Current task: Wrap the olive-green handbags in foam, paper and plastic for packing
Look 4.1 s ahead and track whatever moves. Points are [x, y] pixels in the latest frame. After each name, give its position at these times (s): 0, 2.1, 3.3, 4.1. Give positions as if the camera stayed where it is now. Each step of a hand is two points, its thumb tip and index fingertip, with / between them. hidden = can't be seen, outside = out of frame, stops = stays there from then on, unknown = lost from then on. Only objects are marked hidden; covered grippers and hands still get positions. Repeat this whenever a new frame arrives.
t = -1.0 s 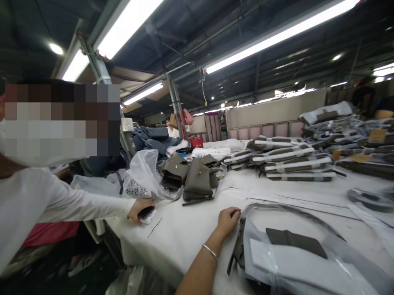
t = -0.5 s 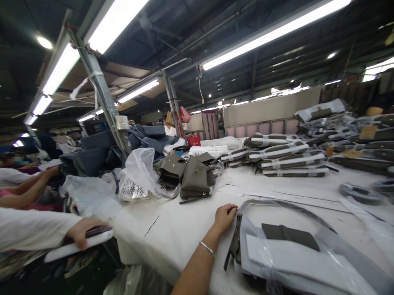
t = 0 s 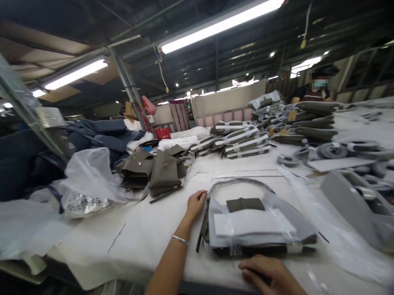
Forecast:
olive handbag wrapped in white foam and paper: [252, 223] [281, 147] [286, 198] [265, 165]
coiled strap in plastic wrap: hidden [326, 124] [273, 152] [260, 153]
left hand: [208, 192]/[207, 192] [254, 121]/[247, 137] [268, 146]/[256, 152] [246, 143]/[241, 148]
right hand: [244, 272]/[240, 273] [333, 117]/[323, 129] [270, 153]/[263, 159] [290, 170]/[294, 167]

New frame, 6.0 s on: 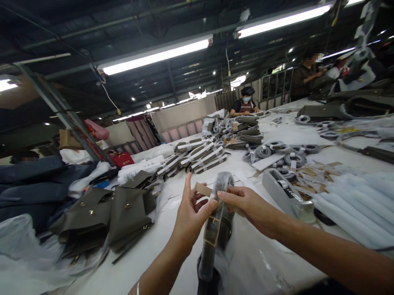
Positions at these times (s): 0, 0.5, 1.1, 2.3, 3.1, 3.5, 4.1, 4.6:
olive handbag wrapped in white foam and paper: [217, 250] [216, 247] [219, 247] [230, 223] [229, 222] [227, 230] [218, 246] [233, 235]
coiled strap in plastic wrap: [223, 190] [222, 191] [225, 191] [212, 194] [214, 193] [225, 189] [227, 189] [228, 191]
small paper band: [204, 190] [206, 194] [216, 200] [207, 201] [208, 201] [218, 200] [221, 201] [222, 204]
piece of clear tape: hidden hidden hidden hidden [312, 215] [255, 210] [225, 202] [228, 204]
left hand: [214, 199]/[189, 175] [216, 201]/[215, 196] [211, 204]/[214, 193] [214, 200]/[202, 191] [213, 201]/[202, 192] [220, 202]/[213, 194] [222, 207]/[216, 194] [229, 209]/[217, 196]
right hand: [218, 193]/[213, 199] [224, 205]/[215, 196] [215, 200]/[220, 202] [280, 185]/[280, 186] [311, 214]/[311, 219] [260, 210]/[256, 215] [230, 204]/[226, 208] [232, 206]/[223, 201]

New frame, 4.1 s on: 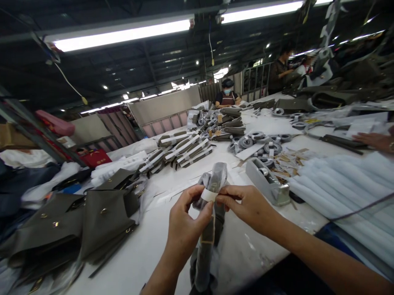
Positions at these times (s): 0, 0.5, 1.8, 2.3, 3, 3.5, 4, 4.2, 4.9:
olive handbag wrapped in white foam and paper: [208, 244] [223, 231] hidden hidden [231, 219] [235, 226] [219, 236] [214, 230] [217, 241]
coiled strap in plastic wrap: [215, 183] [214, 185] hidden hidden [246, 226] [273, 254] [240, 236] [192, 187] [194, 196]
small paper band: [209, 196] [211, 199] hidden hidden [251, 215] [288, 253] [232, 210] [182, 185] [183, 197]
thin pale rubber band: hidden hidden [284, 153] [282, 139] [277, 188] [266, 202] [267, 206] [251, 222] [220, 211]
right hand: [218, 199]/[215, 203] [221, 200]/[211, 196] [277, 156]/[279, 153] [283, 140]/[283, 142] [265, 179]/[263, 184] [272, 198]/[261, 198] [267, 191]/[265, 193] [261, 199]/[248, 203] [231, 196]/[215, 195]

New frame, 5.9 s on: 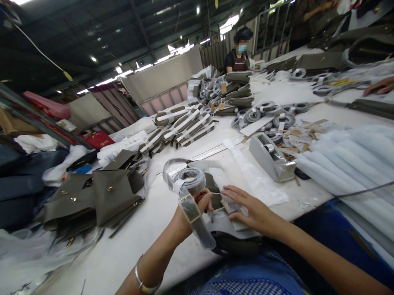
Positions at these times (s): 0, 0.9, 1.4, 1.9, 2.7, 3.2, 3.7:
olive handbag wrapped in white foam and paper: [225, 215] [214, 209] [217, 216] [212, 216] [212, 227] [212, 224] [207, 228]
coiled strap in plastic wrap: [190, 181] [193, 231] [183, 249] [175, 273] stops
small paper band: [179, 186] [174, 230] [175, 245] [155, 294] stops
thin pale rubber band: [211, 197] hidden hidden outside outside outside outside
left hand: [213, 194]/[213, 203] [198, 245]/[198, 248] [201, 283]/outside outside outside unknown
right hand: [232, 213]/[224, 193] [239, 221]/[222, 217] [237, 262]/[228, 268] outside outside outside outside/[182, 278]

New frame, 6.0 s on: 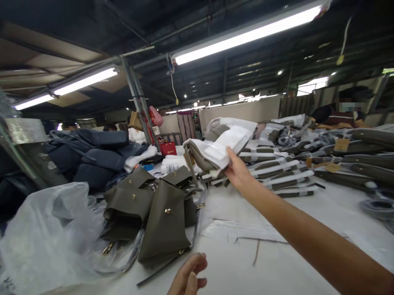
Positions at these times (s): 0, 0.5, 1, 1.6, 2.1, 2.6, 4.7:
olive handbag wrapped in white foam and paper: [219, 146] [215, 160] stops
olive handbag with gold clasp: [166, 223] [166, 223] [168, 227] outside outside outside outside
white tissue paper sheet: hidden hidden hidden hidden [224, 279] [224, 279] outside
right hand: [228, 150]/[228, 148] [223, 207]/[223, 204] outside outside outside outside [202, 257]/[196, 249]

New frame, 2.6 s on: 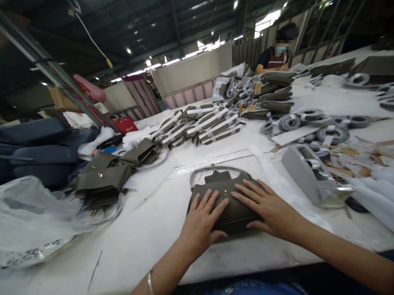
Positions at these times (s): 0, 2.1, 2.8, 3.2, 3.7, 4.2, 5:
white tissue paper sheet: [147, 184] [116, 200] [214, 207] [219, 201] [219, 205] [222, 204] [228, 198]
left hand: [224, 234]/[227, 201] [232, 242]/[231, 217] [223, 238]/[225, 218] [217, 231]/[228, 220] [215, 228]/[218, 215] [212, 233]/[221, 220] [221, 214]/[223, 198]
right hand: [251, 219]/[235, 195] [155, 184]/[153, 183] [227, 213]/[221, 210] [225, 210]/[218, 195] [227, 211]/[218, 194] [224, 210]/[218, 195] [232, 205]/[224, 194]

